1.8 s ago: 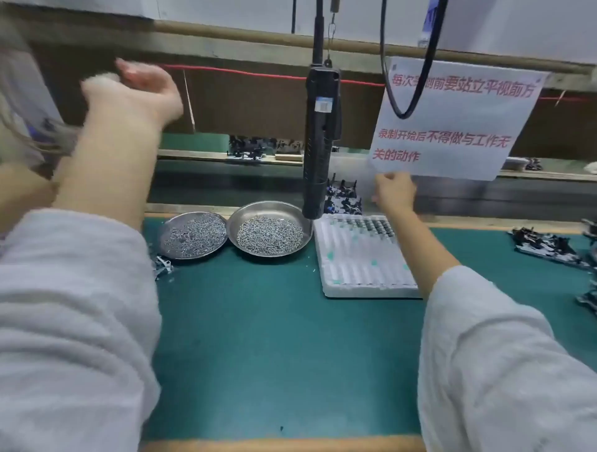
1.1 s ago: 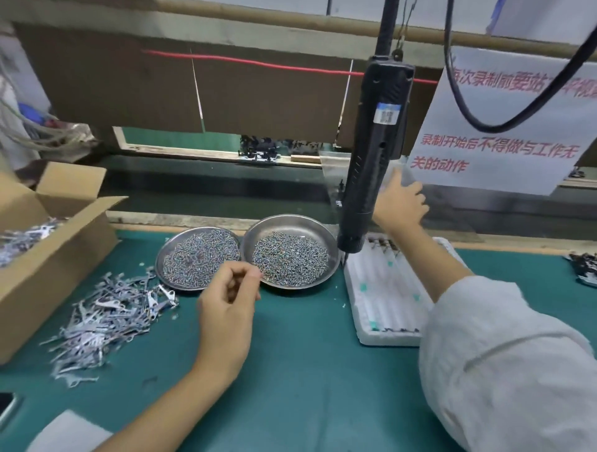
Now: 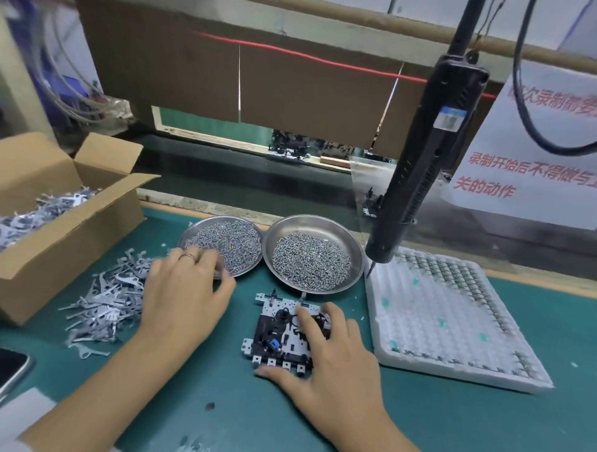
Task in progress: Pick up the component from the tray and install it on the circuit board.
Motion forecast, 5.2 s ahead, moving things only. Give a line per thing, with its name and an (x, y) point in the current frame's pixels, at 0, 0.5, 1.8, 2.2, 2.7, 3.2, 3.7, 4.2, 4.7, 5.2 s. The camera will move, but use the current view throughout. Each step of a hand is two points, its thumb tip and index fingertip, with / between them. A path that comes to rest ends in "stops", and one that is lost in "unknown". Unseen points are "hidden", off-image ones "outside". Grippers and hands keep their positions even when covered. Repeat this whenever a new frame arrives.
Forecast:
black and silver mechanism board: (289, 336) (291, 329) (302, 334) stops
flat silver metal lever: hidden hidden (301, 309) (302, 326) (299, 335) (302, 337) stops
left hand: (223, 267)/(212, 269) (176, 272)/(178, 278) (310, 323)/(309, 294) (310, 324)/(304, 325) (304, 325)/(300, 330) (318, 342)/(316, 326) (304, 340)/(304, 346) (304, 343)/(304, 342) (242, 251)/(243, 241) (230, 246)/(230, 247)
right hand: (254, 363)/(293, 322) (266, 353)/(302, 314) (316, 320)/(303, 305) (319, 330)/(305, 319) (304, 348)/(300, 333) (311, 348)/(305, 335) (319, 346)/(308, 342) (325, 333)/(316, 327) (326, 326)/(321, 323) (322, 324)/(316, 319)

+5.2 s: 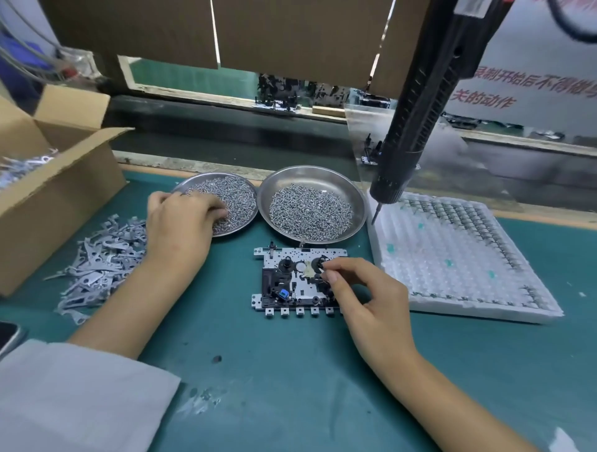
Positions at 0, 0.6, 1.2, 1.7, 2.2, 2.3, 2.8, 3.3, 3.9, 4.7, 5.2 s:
left hand: (222, 203)/(222, 204) (215, 202)/(211, 207) (276, 217)/(279, 216) (315, 251)/(307, 234) (315, 253)/(311, 235) (317, 254)/(313, 234) (317, 256)/(315, 236) (318, 255)/(314, 235) (319, 256)/(315, 234) (309, 251)/(310, 239) (312, 252)/(311, 237)
right hand: (326, 272)/(320, 266) (317, 220)/(310, 206) (321, 220)/(313, 209) (315, 249)/(321, 231) (322, 247)/(321, 235) (321, 249)/(321, 235) (321, 250)/(322, 233) (323, 249)/(323, 230) (321, 248)/(320, 232) (535, 270)/(511, 258) (537, 266)/(494, 240)

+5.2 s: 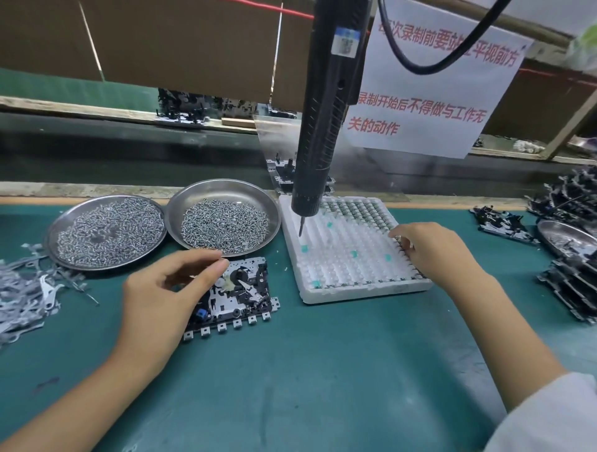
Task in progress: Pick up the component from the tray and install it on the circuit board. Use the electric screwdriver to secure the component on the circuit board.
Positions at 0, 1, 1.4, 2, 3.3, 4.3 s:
black electric screwdriver: (329, 98) (329, 98) (329, 98) (329, 98) (329, 98) (264, 130)
small green component: hidden (239, 265) (237, 266) (233, 279) (223, 313) hidden
left hand: (225, 265)/(221, 251) (234, 270)/(235, 253) (238, 274)/(239, 262) (236, 280)/(230, 249) (226, 321)/(230, 281) (227, 317)/(232, 295)
right hand: (419, 244)/(388, 228) (244, 271)/(240, 251) (240, 273)/(234, 259) (237, 282)/(230, 270) (229, 314)/(220, 304) (234, 149)/(259, 130)

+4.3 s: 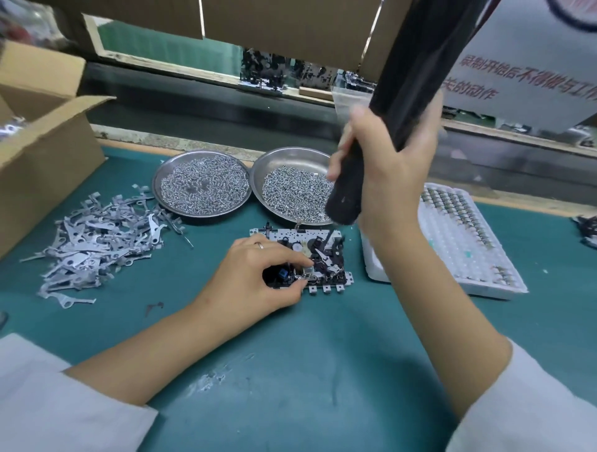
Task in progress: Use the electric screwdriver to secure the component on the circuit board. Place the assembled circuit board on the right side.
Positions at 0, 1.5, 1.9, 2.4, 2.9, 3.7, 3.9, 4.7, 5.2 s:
black and silver mechanism board: (303, 261) (303, 261) (303, 261) (298, 258) (395, 365) outside outside outside hidden
black and silver mechanism board: (397, 151) (397, 151) (397, 151) (397, 151) (397, 151) (397, 151) (397, 151) (351, 93) (294, 260)
black electric screwdriver: (406, 89) (401, 134) (399, 130) (445, 57) stops
left hand: (304, 281)/(313, 261) (305, 282)/(309, 263) (304, 282)/(313, 261) (256, 208)/(271, 200) (241, 206)/(260, 197) (297, 192)/(305, 178) (341, 143)/(349, 140) (342, 117)/(348, 78) (269, 297)/(268, 258)
right hand: (352, 111)/(383, 92) (334, 166)/(359, 166) (338, 165)/(361, 160) (265, 266)/(273, 239) (341, 409)/(342, 382) (323, 248)/(312, 235) (326, 248)/(311, 224) (334, 238)/(321, 213) (350, 231)/(339, 204)

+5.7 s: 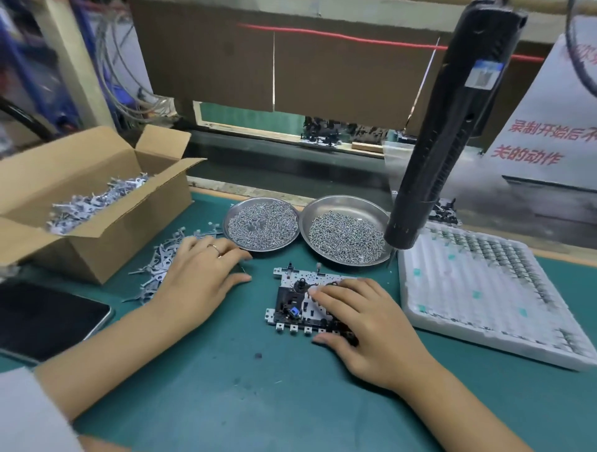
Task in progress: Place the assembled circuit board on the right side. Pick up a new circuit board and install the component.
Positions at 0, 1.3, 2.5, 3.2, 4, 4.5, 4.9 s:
black and silver mechanism board: (312, 303) (314, 300) (314, 300) (320, 292) (324, 291) stops
left hand: (245, 278)/(239, 263) (283, 281)/(272, 239) (322, 300)/(323, 291) (328, 301)/(332, 284) (332, 302)/(337, 281) (331, 302)/(344, 281) (326, 306)/(341, 284)
right hand: (313, 331)/(313, 291) (318, 316)/(319, 284) (326, 304)/(323, 291) (340, 307)/(332, 298) (341, 305)/(337, 299) (345, 307)/(342, 306) (343, 307)/(340, 304)

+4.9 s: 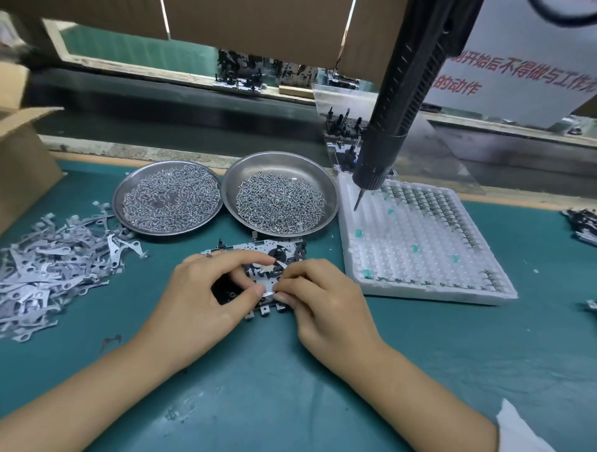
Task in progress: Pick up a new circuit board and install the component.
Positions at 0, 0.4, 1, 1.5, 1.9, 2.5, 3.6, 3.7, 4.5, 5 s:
left hand: (264, 290)/(278, 264) (274, 290)/(279, 262) (273, 287)/(275, 262) (186, 207)/(186, 199) (184, 201)/(178, 202) (226, 236)/(230, 222) (231, 235)/(233, 228) (230, 237)/(235, 228) (270, 263)/(265, 239) (275, 271)/(273, 253)
right hand: (283, 287)/(280, 284) (294, 270)/(285, 269) (291, 277)/(280, 273) (292, 268)/(281, 264) (291, 267)/(280, 264) (278, 216)/(267, 192) (295, 205)/(280, 197) (291, 212)/(279, 206) (272, 257)/(273, 236) (276, 276)/(274, 260)

